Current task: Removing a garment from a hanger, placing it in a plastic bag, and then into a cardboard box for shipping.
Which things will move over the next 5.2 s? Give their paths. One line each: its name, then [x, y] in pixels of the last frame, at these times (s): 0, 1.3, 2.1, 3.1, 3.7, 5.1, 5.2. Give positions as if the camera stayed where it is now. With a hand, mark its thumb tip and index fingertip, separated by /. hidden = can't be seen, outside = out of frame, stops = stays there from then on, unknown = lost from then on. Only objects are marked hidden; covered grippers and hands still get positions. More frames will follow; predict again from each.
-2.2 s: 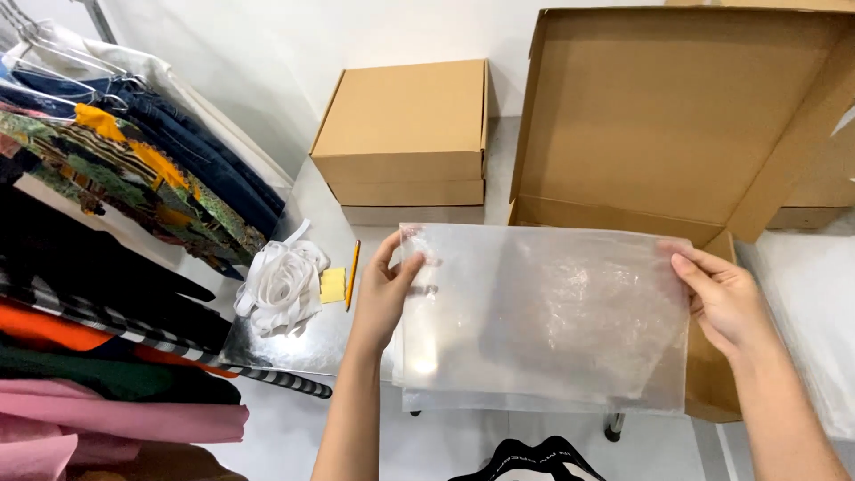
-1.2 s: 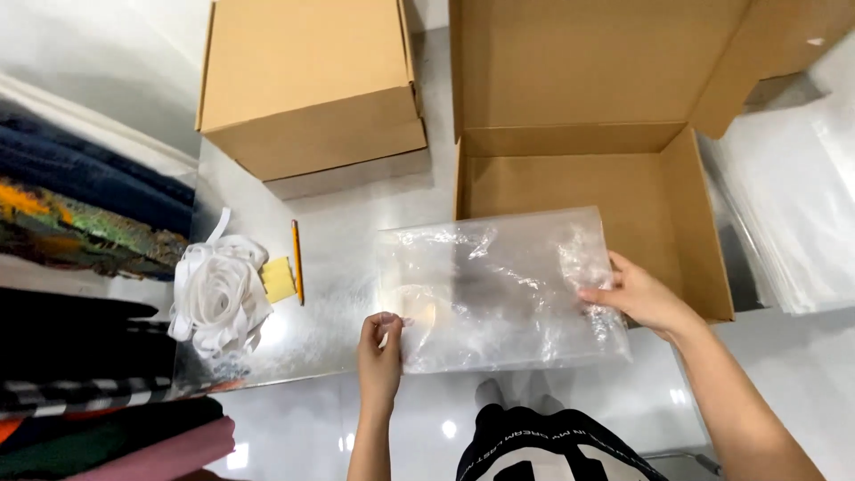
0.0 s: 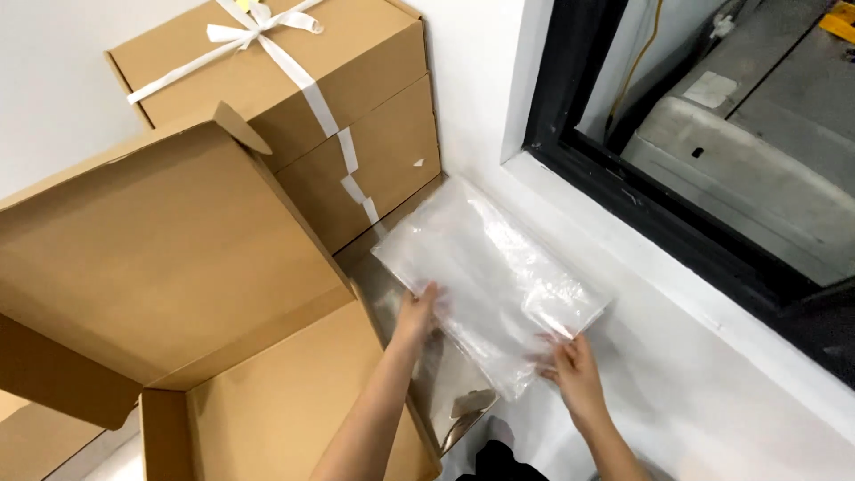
clear plastic bag: [489, 283] [514, 293] stops
brown cardboard mailer box: [214, 347] [214, 347] [214, 347] [214, 347] [214, 347] [294, 468] [298, 471]
left hand: [431, 282]/[428, 285] [481, 253]/[483, 229] [486, 262]/[479, 238] [486, 261]/[494, 237] [449, 290]/[450, 274] outside outside
right hand: [557, 346]/[552, 334] [477, 272]/[479, 244] [466, 282]/[478, 242] [484, 369]/[518, 300] [491, 382]/[517, 303] [421, 392]/[412, 383] [449, 416]/[440, 408]

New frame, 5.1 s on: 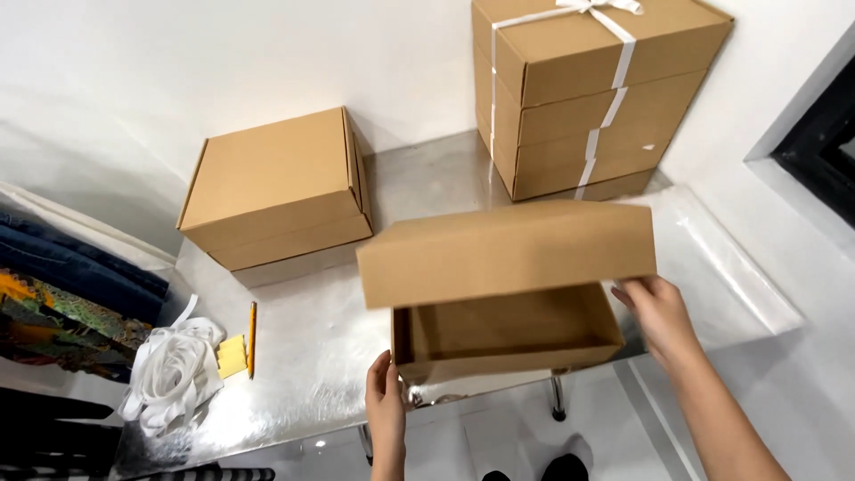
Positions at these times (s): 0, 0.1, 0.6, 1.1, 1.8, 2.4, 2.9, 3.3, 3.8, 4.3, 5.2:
brown cardboard mailer box: [508, 287] [507, 292] [502, 294] [500, 306] [524, 273] [512, 264] [517, 264] [515, 266] [531, 352] [446, 333] [258, 167]
left hand: [391, 368]/[389, 352] [387, 379]/[384, 361] [392, 369]/[385, 353] [410, 362]/[397, 356] [328, 318]/[363, 288] [329, 311]/[342, 274] [329, 307]/[324, 263] [309, 331]/[340, 294] [364, 346]/[392, 333] [271, 361]/[286, 333] [98, 181]/[126, 183]
right hand: [623, 279]/[612, 274] [632, 314]/[622, 309] [649, 372]/[641, 362] [615, 337]/[615, 332] [705, 266]/[681, 267] [643, 261]/[656, 228] [675, 258]/[699, 209] [745, 256]/[696, 232] [680, 310]/[663, 301] [601, 352]/[586, 342] [368, 135]/[362, 138]

